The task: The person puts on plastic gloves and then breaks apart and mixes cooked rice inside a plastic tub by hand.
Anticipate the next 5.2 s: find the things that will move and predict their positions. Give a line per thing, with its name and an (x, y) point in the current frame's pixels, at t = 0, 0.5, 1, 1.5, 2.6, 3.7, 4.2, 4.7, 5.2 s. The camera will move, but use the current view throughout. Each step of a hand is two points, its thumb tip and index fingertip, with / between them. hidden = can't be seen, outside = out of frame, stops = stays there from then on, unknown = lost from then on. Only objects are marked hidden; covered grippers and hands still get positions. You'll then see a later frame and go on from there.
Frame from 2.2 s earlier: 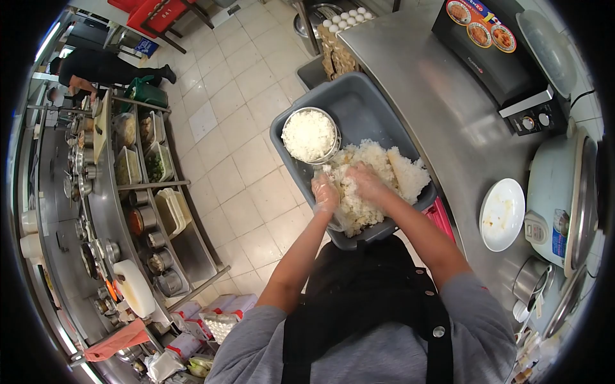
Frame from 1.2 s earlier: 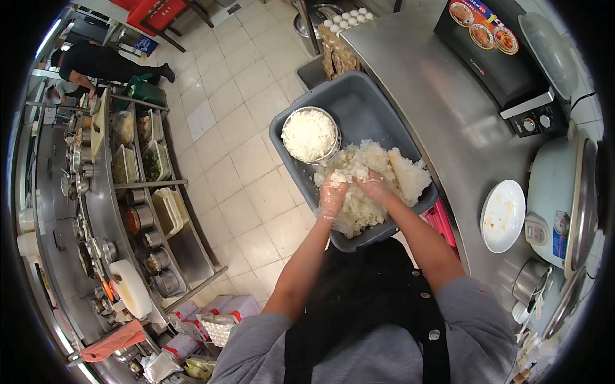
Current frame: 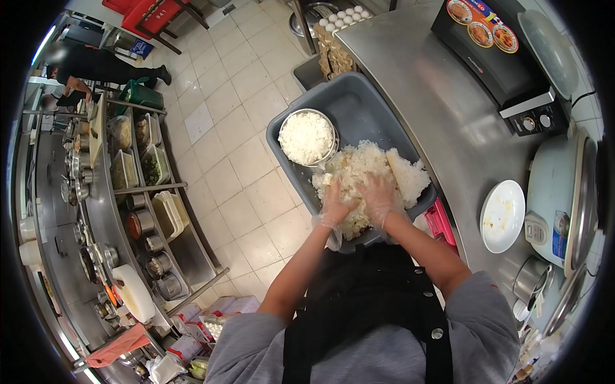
left hand: (356, 203)/(339, 176) (355, 215)/(346, 191) (348, 199)/(338, 192) (355, 199)/(343, 196) (366, 208)/(345, 177) (374, 194)/(350, 157) (362, 198)/(353, 180) (351, 193)/(341, 188) (361, 204)/(347, 181)
right hand: (370, 198)/(359, 184) (369, 203)/(352, 187) (357, 193)/(358, 175) (359, 189)/(371, 179) (358, 176)/(382, 151) (365, 168)/(369, 144) (353, 180)/(358, 155) (358, 175)/(372, 159) (368, 197)/(369, 179)

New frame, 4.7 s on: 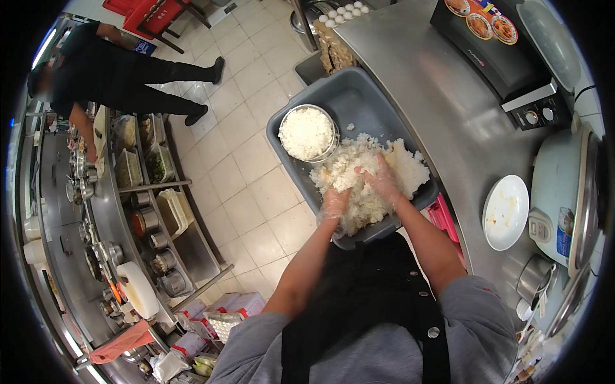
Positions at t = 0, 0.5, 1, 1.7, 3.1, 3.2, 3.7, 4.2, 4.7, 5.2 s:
left hand: (351, 188)/(342, 184) (361, 200)/(347, 176) (352, 192)/(353, 177) (341, 159)/(342, 168) (357, 184)/(338, 176) (357, 180)/(341, 177) (347, 171)/(338, 168) (354, 189)/(341, 170) (333, 197)/(337, 171) (344, 190)/(334, 166)
right hand: (358, 170)/(372, 154) (369, 193)/(370, 174) (370, 196)/(368, 178) (357, 169)/(373, 162) (360, 190)/(354, 173) (362, 186)/(356, 169) (366, 153)/(371, 148) (370, 159)/(373, 138) (346, 219)/(336, 208) (351, 207)/(344, 193)

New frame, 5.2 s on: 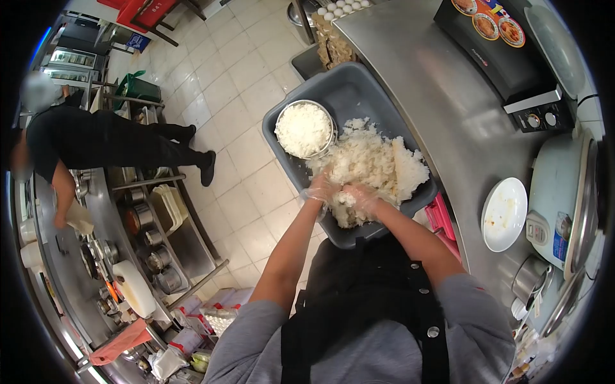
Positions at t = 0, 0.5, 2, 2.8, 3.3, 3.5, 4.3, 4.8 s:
left hand: (342, 188)/(331, 163) (354, 178)/(344, 180) (363, 220)/(352, 193) (351, 196)/(337, 187) (367, 187)/(360, 175) (372, 194)/(355, 164) (347, 179)/(341, 172) (353, 183)/(338, 171)
right hand: (349, 206)/(341, 191) (356, 206)/(359, 192) (370, 142)/(379, 136) (395, 188)/(410, 165) (397, 178)/(410, 153) (391, 183)/(399, 152) (353, 180)/(359, 168) (359, 183)/(367, 164)

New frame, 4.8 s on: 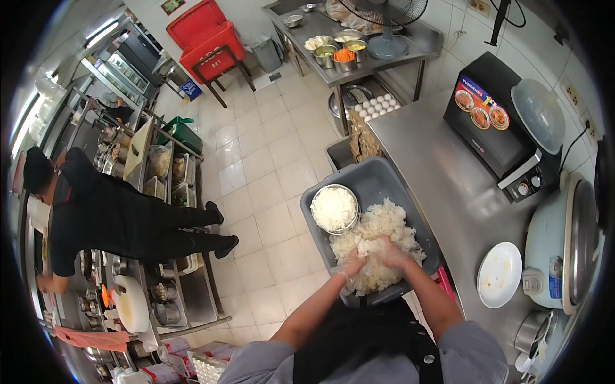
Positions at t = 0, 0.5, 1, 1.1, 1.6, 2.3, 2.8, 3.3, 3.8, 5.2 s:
left hand: (368, 255)/(358, 245) (365, 253)/(365, 246) (361, 268)/(359, 253) (366, 276)/(363, 250) (374, 264)/(377, 252) (368, 262)/(360, 251) (382, 254)/(373, 249) (371, 242)/(365, 239) (355, 240)/(360, 250) (372, 251)/(359, 246)
right hand: (374, 254)/(382, 240) (370, 247)/(376, 241) (392, 250)/(393, 242) (393, 251)/(393, 241) (388, 268)/(385, 249) (377, 262)/(382, 251) (372, 265)/(372, 252) (371, 255)/(380, 240) (376, 262)/(377, 245) (366, 260)/(373, 238)

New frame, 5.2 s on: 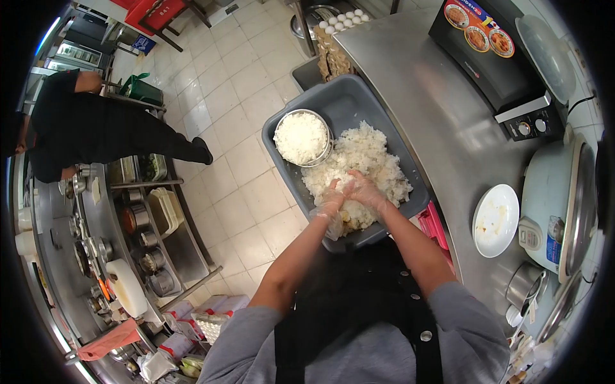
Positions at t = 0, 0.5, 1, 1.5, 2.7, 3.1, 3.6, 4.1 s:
left hand: (351, 184)/(336, 178) (348, 165)/(345, 171) (355, 157)/(338, 150) (352, 189)/(336, 182) (360, 173)/(347, 166) (345, 171)/(341, 175) (332, 182)/(327, 189) (334, 195)/(327, 178)
right hand: (344, 197)/(350, 169) (354, 179)/(360, 168) (366, 150)/(367, 137) (387, 166)/(390, 169) (357, 176)/(361, 163) (351, 185)/(358, 172) (360, 195)/(359, 182) (356, 193)/(349, 171)

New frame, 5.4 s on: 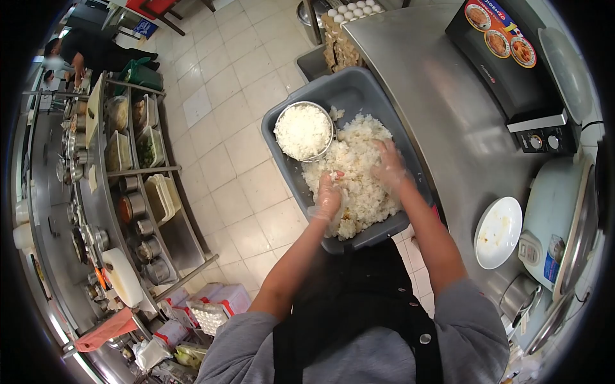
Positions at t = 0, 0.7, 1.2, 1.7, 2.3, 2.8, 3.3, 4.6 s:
left hand: (341, 184)/(340, 173) (356, 187)/(349, 168) (343, 172)/(336, 172) (340, 176)/(338, 179) (348, 192)/(326, 188) (356, 187)/(328, 177) (351, 190)/(326, 176) (356, 211)/(335, 177)
right hand: (377, 165)/(373, 140) (368, 171)/(368, 152) (344, 194)/(349, 180) (383, 170)/(380, 151) (388, 171)/(381, 178) (352, 188)/(368, 168) (348, 186)/(348, 177) (369, 184)/(375, 175)

